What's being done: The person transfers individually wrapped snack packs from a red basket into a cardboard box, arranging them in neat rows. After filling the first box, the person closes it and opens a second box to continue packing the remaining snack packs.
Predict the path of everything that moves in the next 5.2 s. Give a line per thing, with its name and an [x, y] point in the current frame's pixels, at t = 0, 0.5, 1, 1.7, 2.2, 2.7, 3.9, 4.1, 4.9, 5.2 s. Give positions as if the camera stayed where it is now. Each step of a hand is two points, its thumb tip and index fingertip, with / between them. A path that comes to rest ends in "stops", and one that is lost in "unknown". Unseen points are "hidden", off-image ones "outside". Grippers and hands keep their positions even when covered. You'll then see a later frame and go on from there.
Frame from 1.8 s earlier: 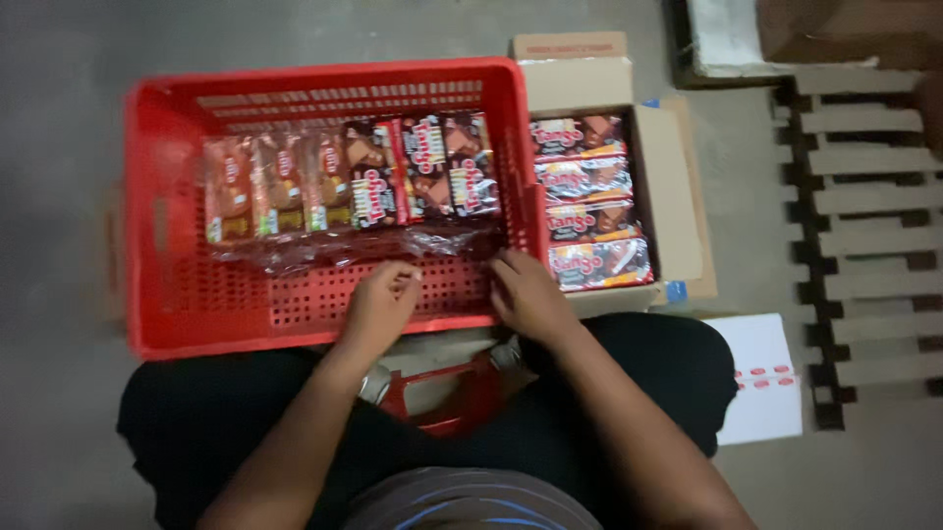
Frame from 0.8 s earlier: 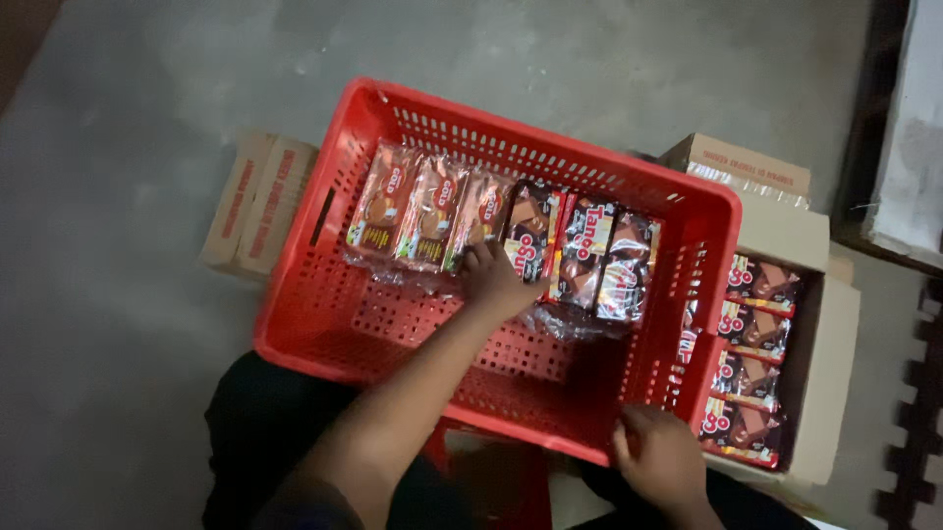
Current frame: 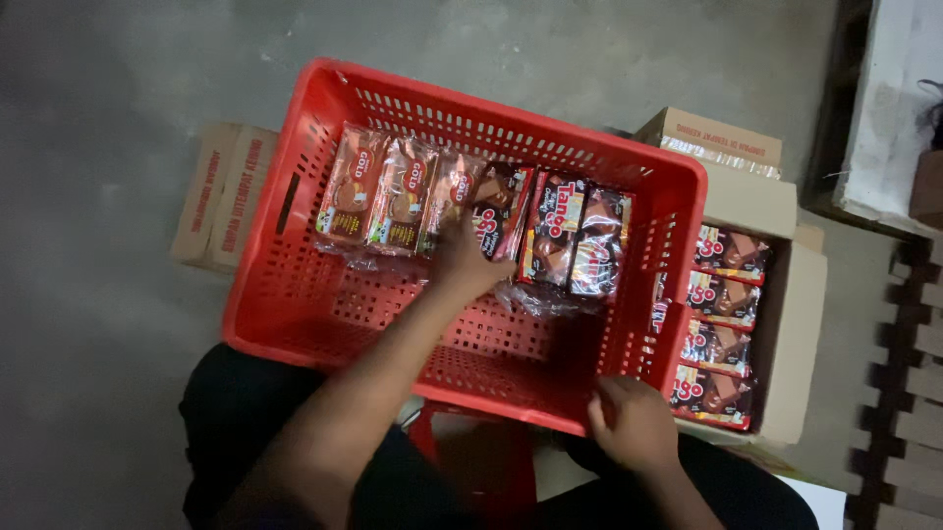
dark Tango wafer pack: [497, 215] [504, 369] [628, 509] [752, 376] [704, 350] [727, 361] stops
left hand: [515, 264]/[466, 203] [442, 426]/[418, 405] outside/[585, 506] [602, 415]/[568, 383] [581, 407]/[559, 395] [583, 410]/[563, 399] [594, 412]/[569, 402] [587, 411]/[570, 404] [547, 268]/[529, 275] [573, 274]/[535, 263]
right hand: [594, 400]/[599, 400] [597, 390]/[598, 378] [644, 515]/[647, 461] [773, 399]/[790, 368] [703, 343]/[705, 320] [677, 336]/[738, 320] [671, 369]/[672, 348] [669, 367]/[667, 350] [671, 373]/[665, 380] [674, 373]/[664, 371]

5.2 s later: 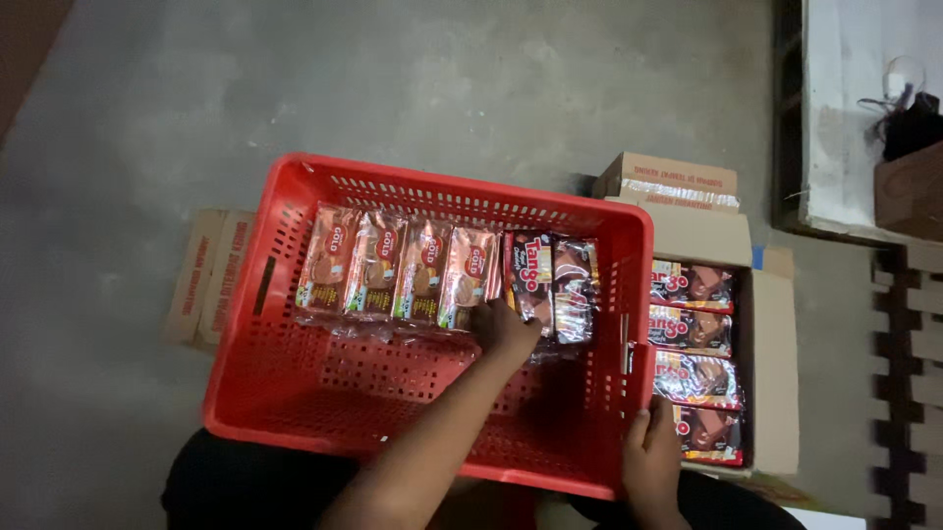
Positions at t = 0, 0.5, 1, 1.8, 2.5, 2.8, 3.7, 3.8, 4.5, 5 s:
dark Tango wafer pack: [529, 281] [532, 286] [566, 408] [751, 457] [678, 329] [677, 327] [692, 332] stops
left hand: [542, 320]/[506, 311] [534, 310]/[517, 301] [538, 460]/[522, 400] [571, 501]/[580, 445] [571, 487]/[557, 455] [575, 483]/[562, 462] [573, 483]/[556, 464] [572, 484]/[556, 463] [573, 466]/[569, 462] [543, 308]/[543, 306]
right hand: [646, 411]/[639, 409] [644, 411]/[637, 409] [644, 414]/[650, 396] [773, 483]/[780, 449] [682, 331]/[680, 312] [678, 319]/[672, 300] [635, 328]/[682, 295] [639, 334]/[685, 297] [645, 400]/[638, 389] [643, 395]/[630, 393]

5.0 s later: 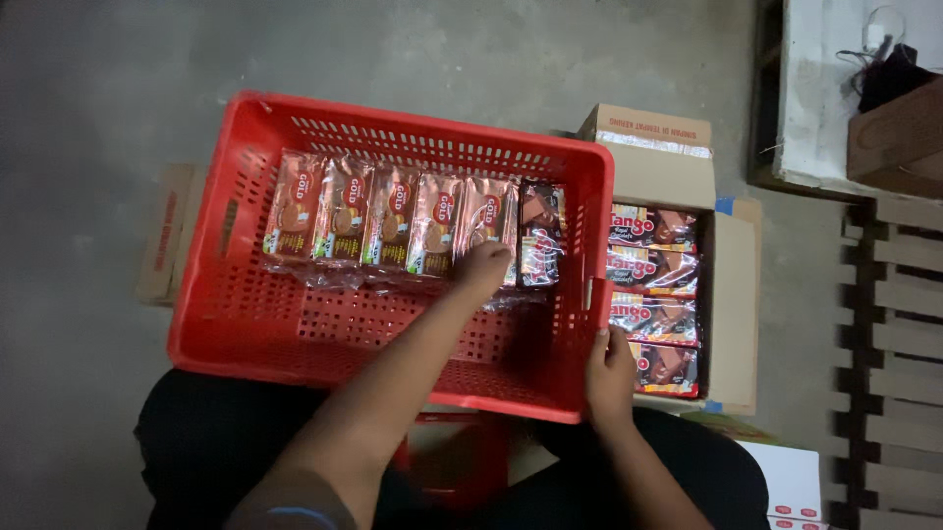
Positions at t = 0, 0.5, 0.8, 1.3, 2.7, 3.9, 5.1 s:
dark Tango wafer pack: [541, 234] [545, 234] [538, 237] [517, 354] [667, 229] [657, 227] hidden
left hand: [511, 253]/[513, 252] [543, 261]/[531, 257] [546, 270]/[538, 272] [497, 367]/[501, 347] [535, 427]/[524, 388] [519, 418]/[512, 399] [521, 414]/[523, 392]
right hand: [603, 329]/[592, 330] [605, 332]/[593, 335] [606, 330]/[594, 342] [605, 346]/[617, 331] [697, 244]/[703, 219] [627, 210]/[707, 218] [701, 252]/[686, 244]

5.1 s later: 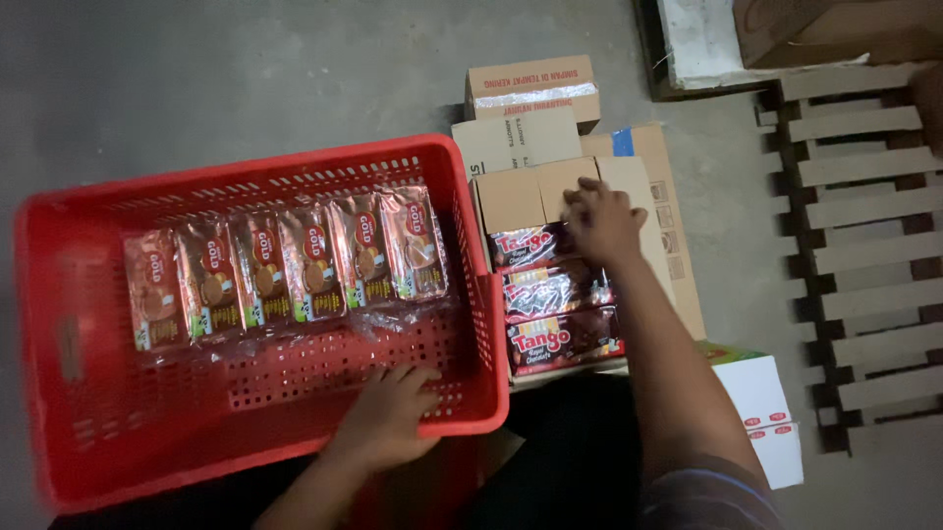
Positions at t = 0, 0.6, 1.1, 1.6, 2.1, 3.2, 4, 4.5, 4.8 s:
Tango artaboga cardboard box: [554, 269] [549, 258] [567, 281] [553, 255] [588, 265] [583, 262] [601, 277] [590, 271] [579, 263]
left hand: [437, 434]/[440, 407] [457, 451]/[456, 427] [568, 474]/[579, 453] [579, 385]/[511, 350] [612, 426]/[562, 353] [529, 333]/[503, 346] [631, 415]/[605, 358] [584, 365]/[576, 332] [577, 358]/[545, 299]
right hand: [576, 206]/[566, 199] [639, 343]/[667, 339] [658, 361]/[653, 337] [640, 306]/[652, 330] [682, 317]/[688, 322] [617, 343]/[645, 299] [644, 330]/[664, 295] [628, 337]/[660, 299] [612, 322]/[652, 296]

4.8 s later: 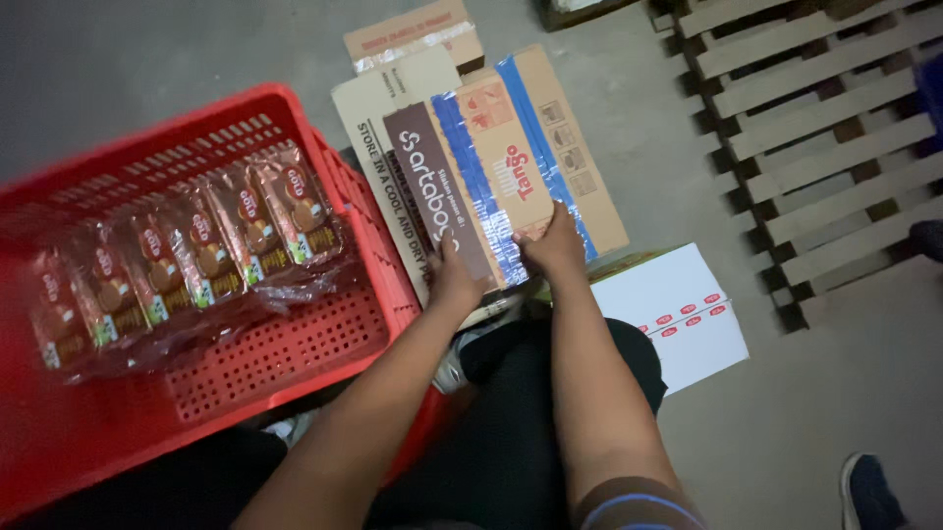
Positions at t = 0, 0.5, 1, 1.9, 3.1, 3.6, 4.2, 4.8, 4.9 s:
Tango artaboga cardboard box: [471, 188] [473, 187] [480, 188] [535, 131] [696, 349] [696, 343] [698, 348] [706, 343] [695, 337]
left hand: [490, 281]/[447, 232] [490, 277]/[450, 229] [461, 222]/[404, 208] [509, 177]/[468, 117] [649, 342]/[635, 291] [646, 337]/[642, 294] [633, 337]/[631, 305] [661, 307]/[651, 288] [675, 294]/[682, 273]
right hand: [512, 236]/[548, 203] [515, 228]/[563, 201] [521, 223]/[546, 185] [604, 198]/[614, 180] [688, 398]/[708, 403] [684, 400]/[707, 402] stops

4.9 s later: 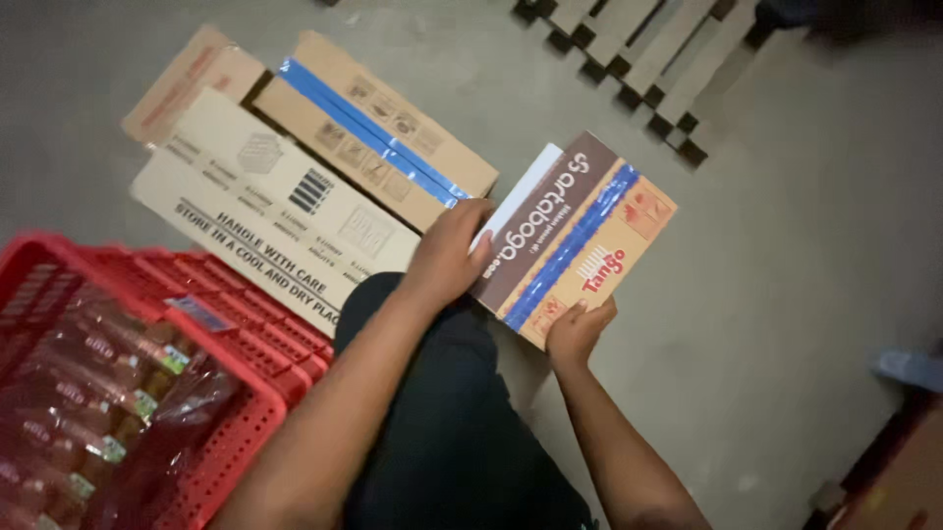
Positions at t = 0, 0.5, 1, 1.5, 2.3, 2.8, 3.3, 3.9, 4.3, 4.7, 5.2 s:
brown cardboard box with blue tape: [376, 135] [376, 135] [324, 118] [310, 97] [56, 284] [13, 408] [36, 350] [89, 296] [64, 316] [21, 353] [119, 280]
left hand: [491, 231]/[492, 206] [246, 294]/[242, 282] [254, 282]/[260, 286] [259, 283]/[257, 283] [175, 363]/[158, 328] [166, 378]/[149, 341] [239, 352]/[170, 306] [294, 301]/[229, 282] [284, 319]/[259, 299] [266, 346]/[246, 315] [263, 327]/[250, 307]
right hand: [582, 303]/[606, 293] [446, 227]/[445, 204] [400, 204]/[424, 184] [403, 167]/[410, 166] [250, 249]/[241, 229] [176, 371]/[212, 347] [293, 322]/[296, 264] [300, 293]/[308, 249] [293, 314]/[292, 262] [308, 280]/[273, 228] [354, 199]/[359, 180]

